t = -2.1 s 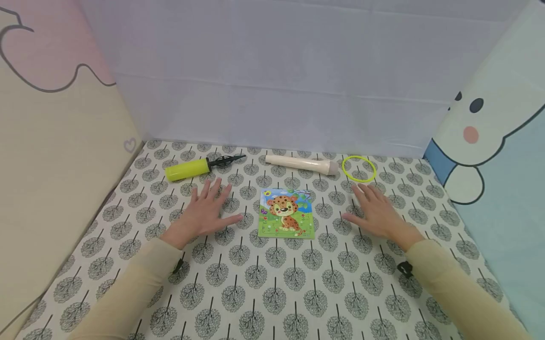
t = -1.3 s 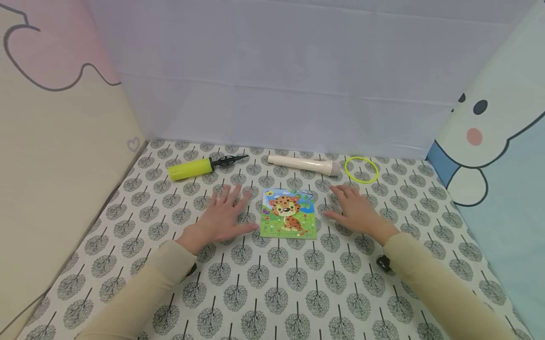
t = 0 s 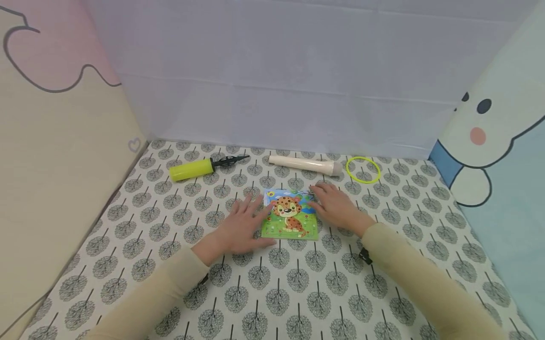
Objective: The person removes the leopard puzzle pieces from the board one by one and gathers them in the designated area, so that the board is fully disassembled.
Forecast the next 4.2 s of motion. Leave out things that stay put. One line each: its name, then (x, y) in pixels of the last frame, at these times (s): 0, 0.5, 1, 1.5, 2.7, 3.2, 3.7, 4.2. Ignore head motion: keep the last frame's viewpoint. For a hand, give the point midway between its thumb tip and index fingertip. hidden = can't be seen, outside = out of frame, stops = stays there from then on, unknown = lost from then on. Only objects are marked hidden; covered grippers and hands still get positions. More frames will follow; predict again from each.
puzzle piece with yellow bird and leopard ear: (275, 198) (275, 198) (275, 198) (275, 198) (274, 199) (276, 198) (286, 195) (311, 197)
left hand: (272, 222) (281, 235) stops
right hand: (307, 195) (290, 194) (281, 196) (272, 200) (270, 198) (272, 192) (283, 188) (309, 188)

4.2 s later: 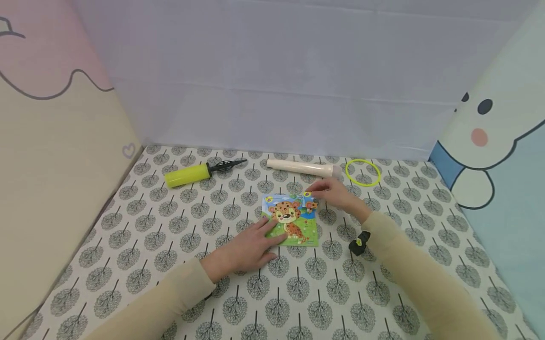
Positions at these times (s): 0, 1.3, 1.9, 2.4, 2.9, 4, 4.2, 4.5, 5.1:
puzzle piece with yellow bird and leopard ear: (310, 202) (322, 207) hidden hidden hidden hidden hidden hidden hidden
right hand: (308, 192) (319, 198) (305, 197) (293, 199) (281, 201) (280, 200) (280, 199) stops

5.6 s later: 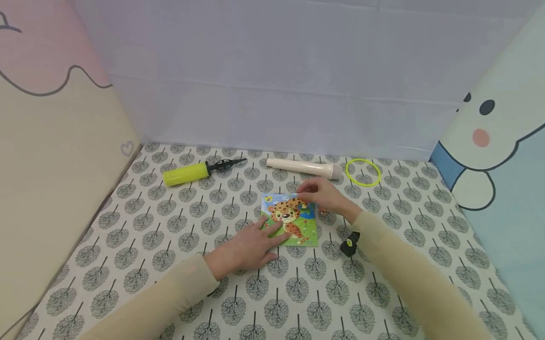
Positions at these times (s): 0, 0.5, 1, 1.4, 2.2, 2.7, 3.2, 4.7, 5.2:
puzzle piece with leopard forehead: (301, 202) (332, 202) (343, 205) (341, 205) hidden hidden hidden hidden hidden
right hand: (296, 195) (329, 195) (340, 199) (339, 200) (313, 197) (298, 200) (296, 201) stops

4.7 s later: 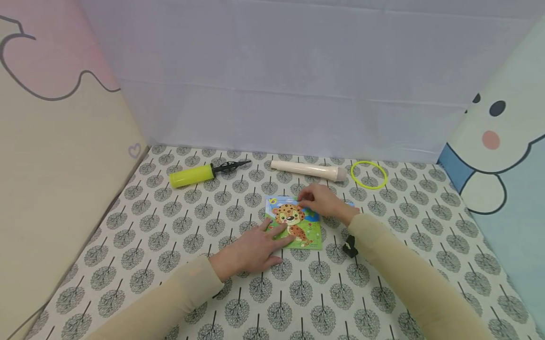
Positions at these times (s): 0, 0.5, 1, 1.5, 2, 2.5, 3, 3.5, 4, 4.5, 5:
puzzle piece with blue sky and leaves: (307, 209) (306, 207) (308, 205) (322, 204) (347, 201) (366, 208) stops
right hand: (297, 203) (297, 202) (302, 198) (319, 197) (343, 193) (363, 198) (366, 202) (368, 203) (339, 197) (300, 204) (283, 210)

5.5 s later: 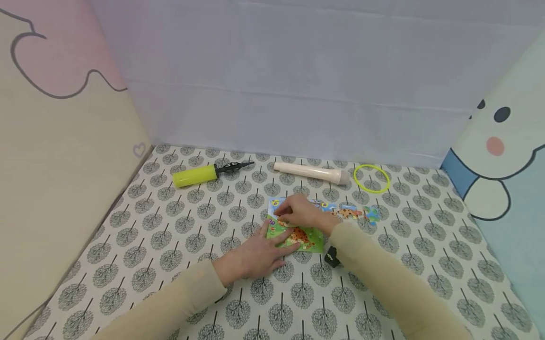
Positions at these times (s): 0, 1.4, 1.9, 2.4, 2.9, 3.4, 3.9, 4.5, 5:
puzzle piece with butterfly and leopard cheek: (279, 224) (280, 223) (282, 218) (314, 214) (334, 227) stops
right hand: (275, 218) (275, 218) (278, 211) (307, 206) (328, 219) (329, 222) (330, 221) (314, 218) (296, 217)

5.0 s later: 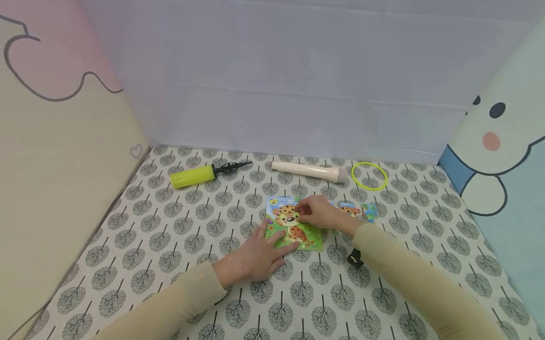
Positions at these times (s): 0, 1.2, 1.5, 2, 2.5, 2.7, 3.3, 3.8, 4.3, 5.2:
puzzle piece with leopard face: (294, 222) (293, 221) (293, 219) (306, 215) (334, 216) (344, 219) (351, 227) (351, 227) (352, 231) hidden
right hand: (294, 216) (291, 216) (293, 213) (306, 208) (335, 208) (345, 211) (351, 219) (352, 218) (328, 214) (300, 220)

